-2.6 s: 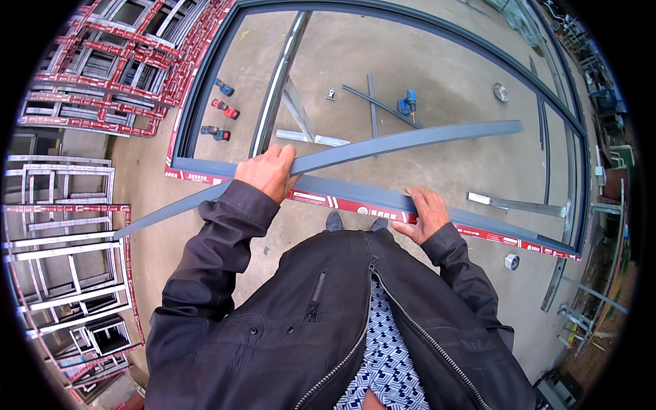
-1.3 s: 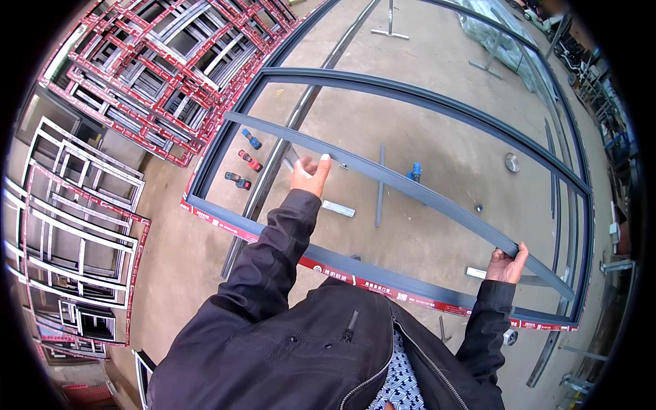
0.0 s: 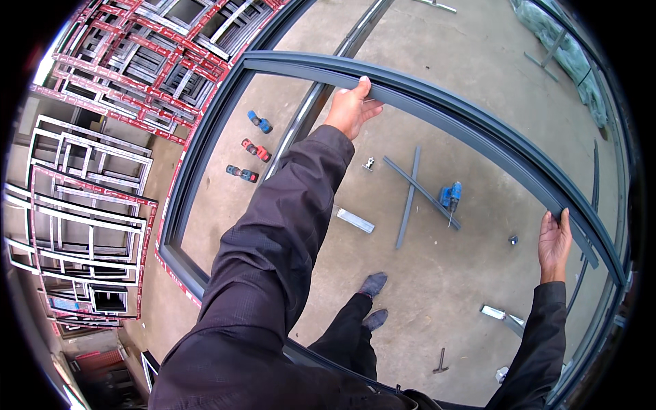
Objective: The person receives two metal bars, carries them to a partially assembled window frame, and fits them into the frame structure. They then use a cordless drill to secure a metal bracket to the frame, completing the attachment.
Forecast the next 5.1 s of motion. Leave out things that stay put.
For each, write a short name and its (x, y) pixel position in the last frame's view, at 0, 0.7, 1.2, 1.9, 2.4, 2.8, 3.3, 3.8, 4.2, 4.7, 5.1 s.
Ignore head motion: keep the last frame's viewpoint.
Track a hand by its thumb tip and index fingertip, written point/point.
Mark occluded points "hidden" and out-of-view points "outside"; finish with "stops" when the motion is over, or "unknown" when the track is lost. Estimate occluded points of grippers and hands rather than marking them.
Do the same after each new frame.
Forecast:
long gray metal bar: (436, 116) (483, 129) (518, 152) (530, 162) (534, 165) (505, 137) (441, 108) (428, 99) (425, 97) (465, 113) (544, 262)
left hand: (366, 77)/(375, 86) (363, 67)/(365, 76) (356, 65)/(357, 73) (512, 153)/(498, 121) (511, 151)/(494, 123) (514, 154)/(493, 126) (516, 160)/(495, 130) (387, 88)/(362, 67) (389, 86)/(362, 68) (380, 84)/(365, 56) (361, 195)/(361, 173)
right hand: (565, 212)/(561, 208) (572, 194)/(565, 193) (581, 204)/(575, 204) (580, 202)/(574, 201) (579, 203)/(573, 201) (575, 185)/(581, 188) (547, 151)/(546, 160) (552, 154)/(551, 161) (553, 154)/(550, 160) (527, 205)/(538, 187) (463, 369)/(471, 361)

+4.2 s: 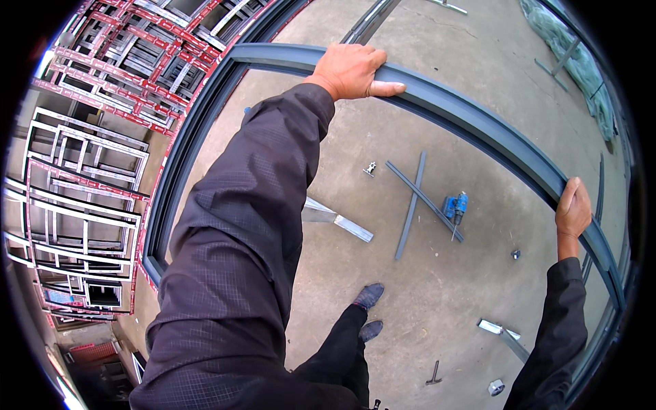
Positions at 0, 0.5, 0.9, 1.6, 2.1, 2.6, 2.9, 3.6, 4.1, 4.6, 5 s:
long gray metal bar: (441, 102) (504, 135) (565, 331) stops
long gray metal bar: hidden hidden outside outside outside outside outside (376, 401) (377, 400) (385, 405) (412, 380)
left hand: (401, 87)/(370, 65) (391, 85)/(374, 51) (362, 215)/(364, 189) (323, 388)/(322, 379) (324, 391)/(322, 385) (323, 392)/(322, 386) (330, 390)/(323, 384) (335, 387)/(325, 379) (335, 384)/(326, 375) (326, 373)/(319, 360) (367, 401)/(368, 380)
right hand: (574, 178)/(570, 183) (544, 235)/(558, 216) (457, 398)/(466, 391) outside outside outside outside outside/(430, 408) outside/(429, 409) outside outside

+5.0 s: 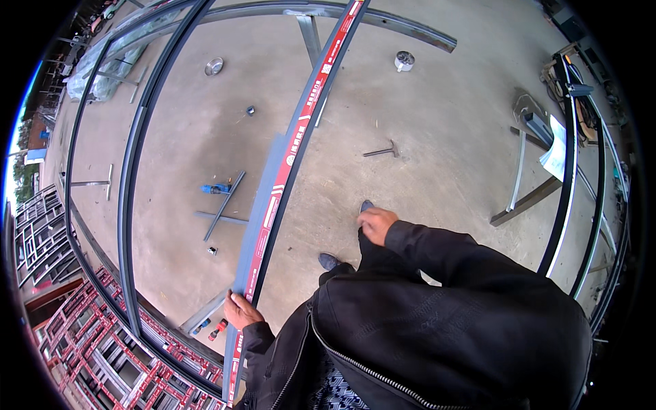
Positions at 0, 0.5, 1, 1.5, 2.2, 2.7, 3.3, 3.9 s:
long gray metal bar: (249, 246) (248, 217) (248, 217) hidden hidden hidden hidden hidden
blue cordless drill: (215, 189) (215, 189) (215, 189) (215, 189) (215, 189) (215, 189) (212, 189) (260, 146)
left hand: (232, 294)/(229, 290) (320, 225)/(322, 209) (309, 241)/(307, 238) (328, 206)/(324, 210) (286, 182)/(286, 187) (208, 194)/(204, 203) (206, 190)/(210, 196) (255, 154)/(256, 141)
right hand: (366, 226)/(362, 222) (391, 234)/(391, 234) (378, 239)/(378, 241) (372, 208)/(371, 209) (340, 161)/(341, 157) (337, 168)/(335, 167) (303, 150)/(303, 150) (261, 152)/(255, 139)

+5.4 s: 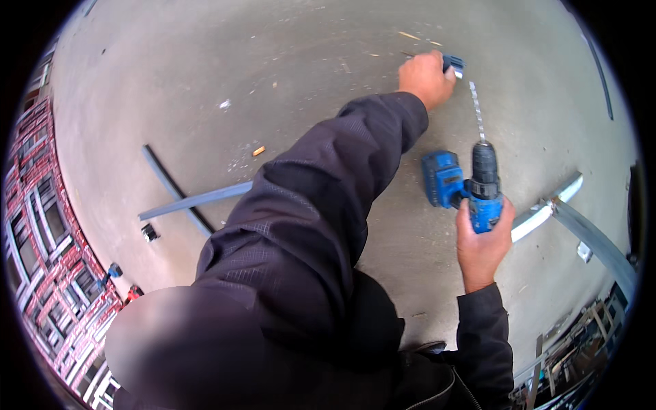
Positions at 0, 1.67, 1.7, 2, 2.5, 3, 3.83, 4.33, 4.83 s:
blue cordless drill: (474, 188) (506, 180) (505, 181) (510, 184) (507, 179) (497, 179) (485, 185) (451, 179) (450, 235)
metal bracket with white knob: (150, 233) (153, 225) (150, 227) (156, 222) (161, 231) (254, 232) (312, 235) (289, 220) hidden
gray metal bracket: (452, 67) (315, 220) (315, 220) (315, 220) (315, 220) (315, 220) (323, 220) (307, 196) (624, 188)
left hand: (452, 72)/(437, 70) (157, 223)/(147, 230) (156, 224)/(147, 229) (162, 222)/(155, 227) (161, 228)/(150, 232) (266, 236)/(252, 213) (327, 234)/(313, 216) (317, 216)/(300, 195) unknown
right hand: (466, 203)/(495, 192) (495, 194)/(512, 187) (494, 193)/(512, 186) (499, 197)/(516, 189) (491, 193)/(510, 188) (480, 193)/(509, 188) (471, 214)/(489, 191) (444, 186)/(450, 177) (441, 238)/(445, 239)

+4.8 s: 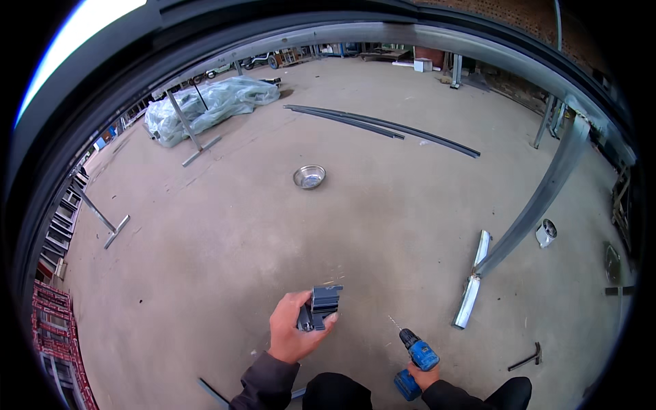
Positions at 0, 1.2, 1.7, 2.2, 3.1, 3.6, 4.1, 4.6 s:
blue cordless drill: (417, 359) (460, 286) (433, 258) (514, 255) (560, 61) hidden hidden hidden
metal bracket with white knob: (309, 317) outside (235, 27) (275, 42) outside hidden hidden hidden
gray metal bracket: (326, 301) outside (262, 20) (292, 27) outside outside hidden hidden
left hand: (332, 316)/(313, 295) outside (292, 23)/(236, 3) (323, 51)/(268, 21) outside unknown
right hand: (407, 364)/(410, 362) (439, 290)/(440, 286) (412, 263)/(411, 265) (491, 262)/(492, 251) (528, 45)/(511, 55) unknown

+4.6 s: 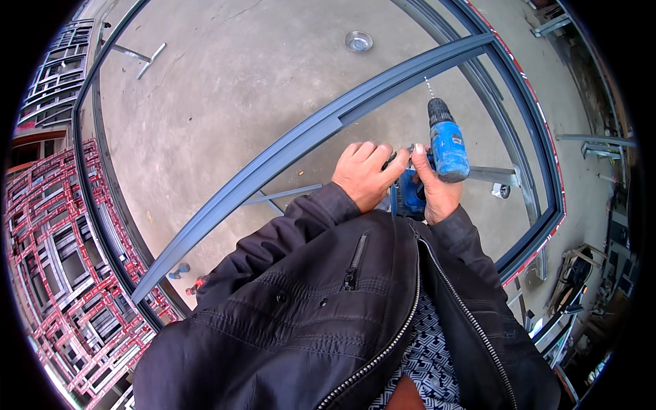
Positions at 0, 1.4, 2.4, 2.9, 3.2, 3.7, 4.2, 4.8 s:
blue cordless drill: (441, 154) (434, 148) (430, 146) stops
metal bracket with white knob: (390, 161) (305, 146) (259, 159) (257, 160) (261, 166) (260, 169) (259, 172) (255, 178)
gray metal bracket: (408, 156) (400, 145) stops
left hand: (380, 173)/(407, 152) (322, 137)/(304, 122) (257, 152)/(254, 143) (264, 149)/(259, 152) (267, 154)/(261, 162) (266, 155)/(260, 162) (263, 157)/(261, 165) (260, 169)/(254, 169)

